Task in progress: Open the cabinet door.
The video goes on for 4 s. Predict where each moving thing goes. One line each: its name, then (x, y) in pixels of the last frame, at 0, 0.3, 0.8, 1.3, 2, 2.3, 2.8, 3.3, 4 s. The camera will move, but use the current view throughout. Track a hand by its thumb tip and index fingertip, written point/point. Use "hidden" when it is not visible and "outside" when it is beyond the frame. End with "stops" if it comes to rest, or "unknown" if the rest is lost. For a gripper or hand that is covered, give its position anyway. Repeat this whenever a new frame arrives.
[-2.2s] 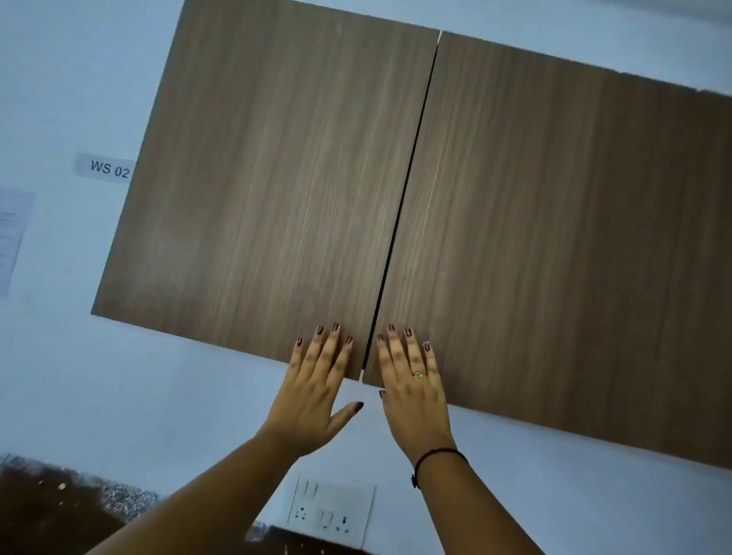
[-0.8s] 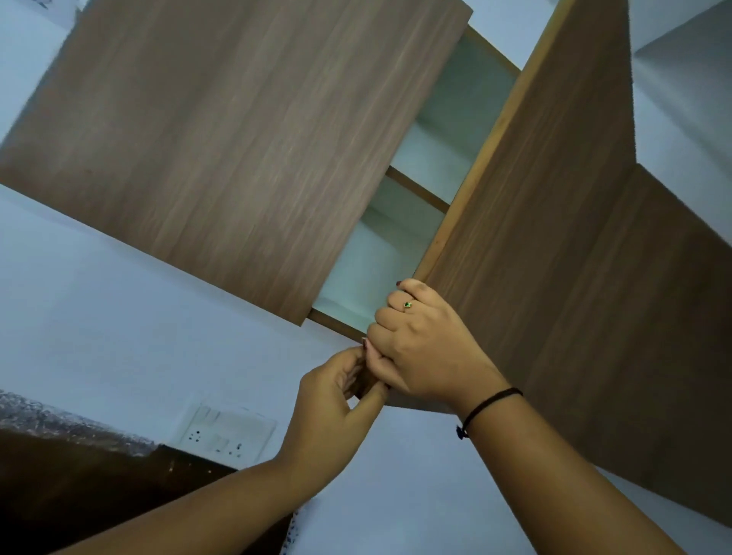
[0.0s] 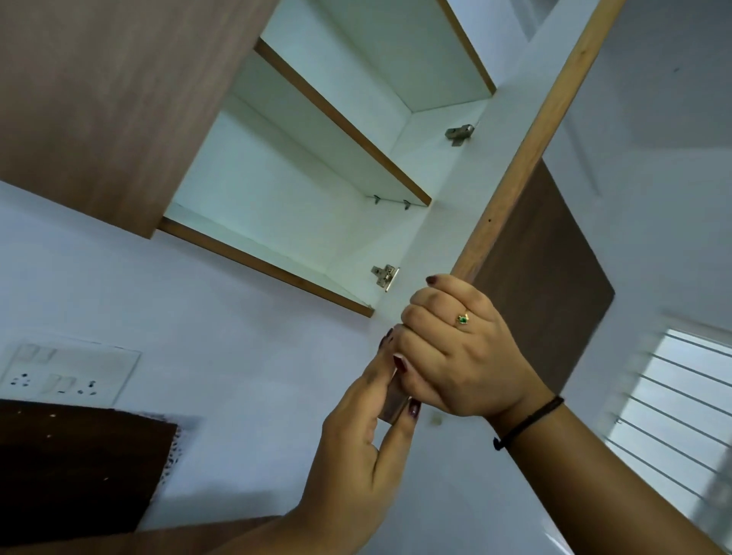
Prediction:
wood-grain cabinet door with right-side hinges: (486, 189) (513, 205) (534, 228) (556, 249) (578, 261) (578, 268) (648, 303) stops
left hand: (421, 406)/(402, 341) (472, 436)/(444, 362) (510, 463)/(492, 391) (552, 481)/(534, 408) (601, 482)/(561, 400) (595, 481)/(561, 402) (573, 482)/(544, 395) (376, 341)/(370, 276) (219, 256)/(253, 201)
right hand: (400, 338)/(406, 331) (444, 361)/(445, 344) (497, 389)/(486, 358) (553, 419)/(538, 381) (576, 473)/(585, 399) (574, 472)/(584, 399) (532, 460)/(551, 379) (344, 372)/(377, 299) (256, 283)/(245, 258)

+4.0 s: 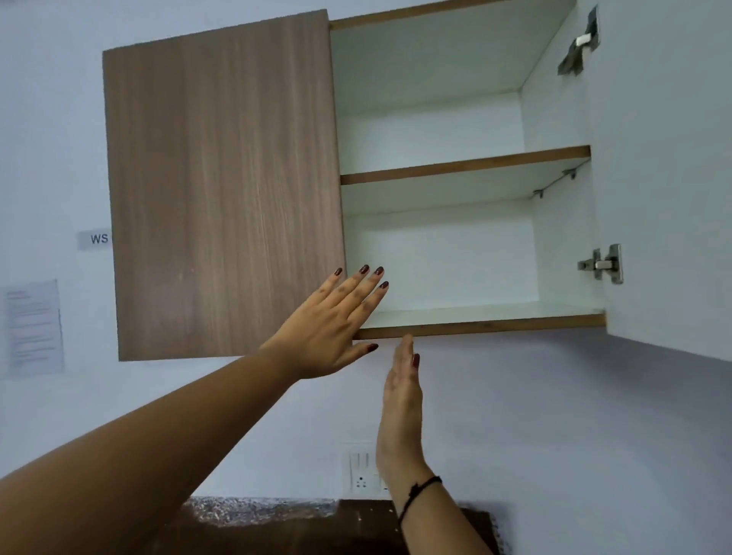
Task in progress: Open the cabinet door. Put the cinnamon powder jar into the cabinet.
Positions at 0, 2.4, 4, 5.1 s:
wood-grain cabinet door with left-side hinges: (225, 192) outside outside hidden
left hand: (378, 342)/(381, 285) outside outside outside
right hand: (407, 350)/(403, 332) outside outside outside

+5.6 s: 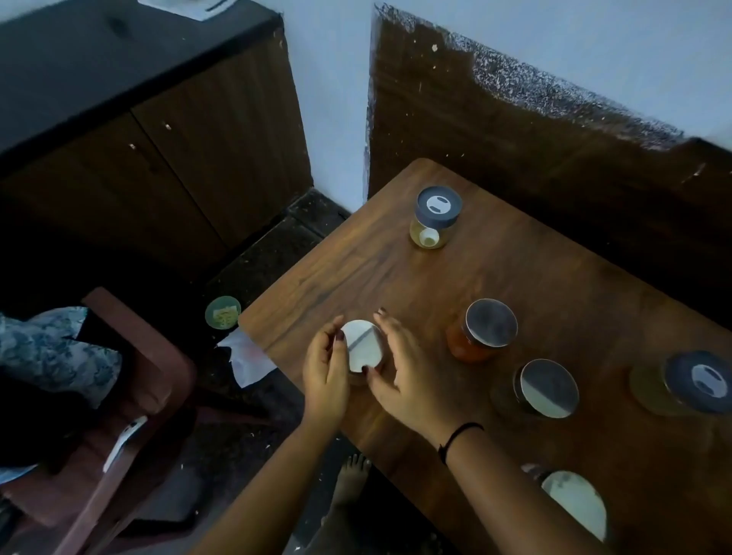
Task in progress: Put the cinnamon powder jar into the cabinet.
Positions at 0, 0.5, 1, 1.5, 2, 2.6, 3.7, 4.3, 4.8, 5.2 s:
steel-lidded jar labelled Cinnamon: (359, 354) (360, 353) (441, 303) (698, 236) hidden hidden hidden hidden hidden hidden
left hand: (339, 337)/(343, 319) (337, 327)/(358, 324) (407, 250)/(440, 264) (629, 133)/(667, 184) unknown
right hand: (365, 367)/(377, 309) (348, 375)/(369, 323) (441, 312)/(456, 262) outside unknown

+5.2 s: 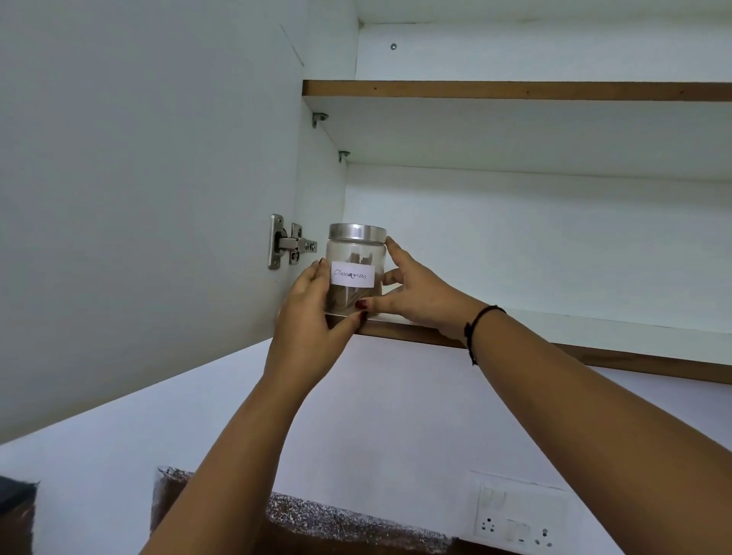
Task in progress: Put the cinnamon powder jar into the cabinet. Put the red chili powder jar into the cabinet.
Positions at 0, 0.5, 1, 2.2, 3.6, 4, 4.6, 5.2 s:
steel-lidded jar labelled Cinnamon: (355, 270) (344, 268) stops
left hand: (358, 305)/(330, 254) (362, 313)/(325, 267) (388, 388)/(386, 362) outside outside outside outside outside
right hand: (356, 305)/(379, 236) (345, 302)/(356, 251) (433, 364)/(421, 358) outside unknown

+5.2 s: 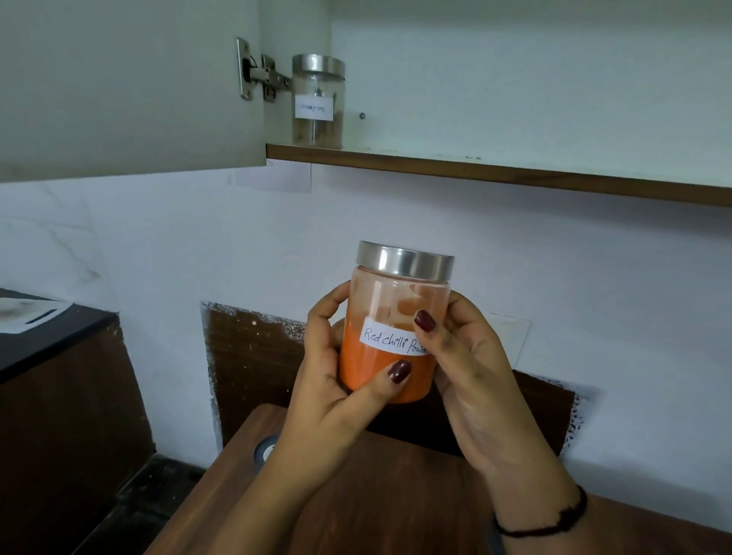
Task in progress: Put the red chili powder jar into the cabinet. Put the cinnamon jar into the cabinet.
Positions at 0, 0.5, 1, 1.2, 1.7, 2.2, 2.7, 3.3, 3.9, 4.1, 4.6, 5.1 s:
steel-lidded jar of red chili powder: (395, 323) (388, 158) (382, 84) (386, 85) (388, 108) (381, 110) (374, 111) stops
left hand: (402, 373)/(356, 287) (389, 194)/(353, 123) (374, 116)/(342, 66) (382, 111)/(356, 67) (386, 128)/(365, 97) (382, 129)/(349, 95) (370, 131)/(347, 94) (369, 136)/(364, 110) (389, 258)/(390, 240) (387, 316)/(393, 303) (403, 411)/(412, 401) (390, 491)/(407, 488)
right hand: (413, 324)/(408, 293) (398, 145)/(409, 137) (385, 65)/(414, 56) (387, 69)/(417, 55) (389, 90)/(413, 81) (378, 95)/(401, 92) (368, 97)/(394, 93) (395, 91)/(400, 91) (415, 279)/(407, 285) (422, 331)/(413, 332) (436, 416)/(429, 407) (441, 490)/(429, 485)

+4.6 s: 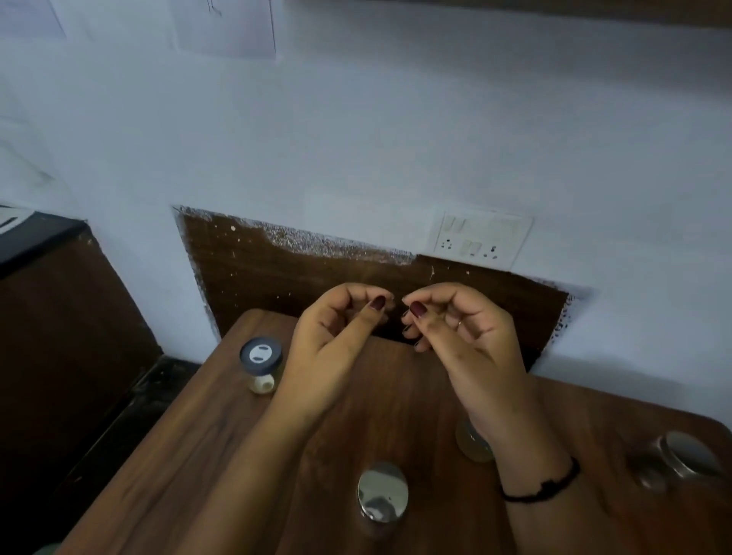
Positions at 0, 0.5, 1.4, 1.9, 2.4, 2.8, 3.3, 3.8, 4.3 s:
steel-lidded jar labelled Cinnamon: (381, 501) (381, 501) (378, 494) (380, 473) (396, 352) (394, 250) (495, 176) outside (593, 7)
left hand: (376, 304)/(387, 294) (364, 385)/(382, 382) (358, 474)/(361, 464) (341, 447)/(368, 462) (347, 351)/(396, 354) (408, 308)/(371, 254) (459, 254)/(410, 185) (578, 208)/(427, 87) (501, 177)/(446, 23)
right hand: (414, 309)/(405, 299) (416, 384)/(405, 379) (370, 507)/(386, 445) (370, 480)/(396, 429) (422, 328)/(421, 301) (419, 282)/(427, 241) (550, 189)/(477, 174) (566, 166)/(501, 118) (549, 157)/(529, 111)

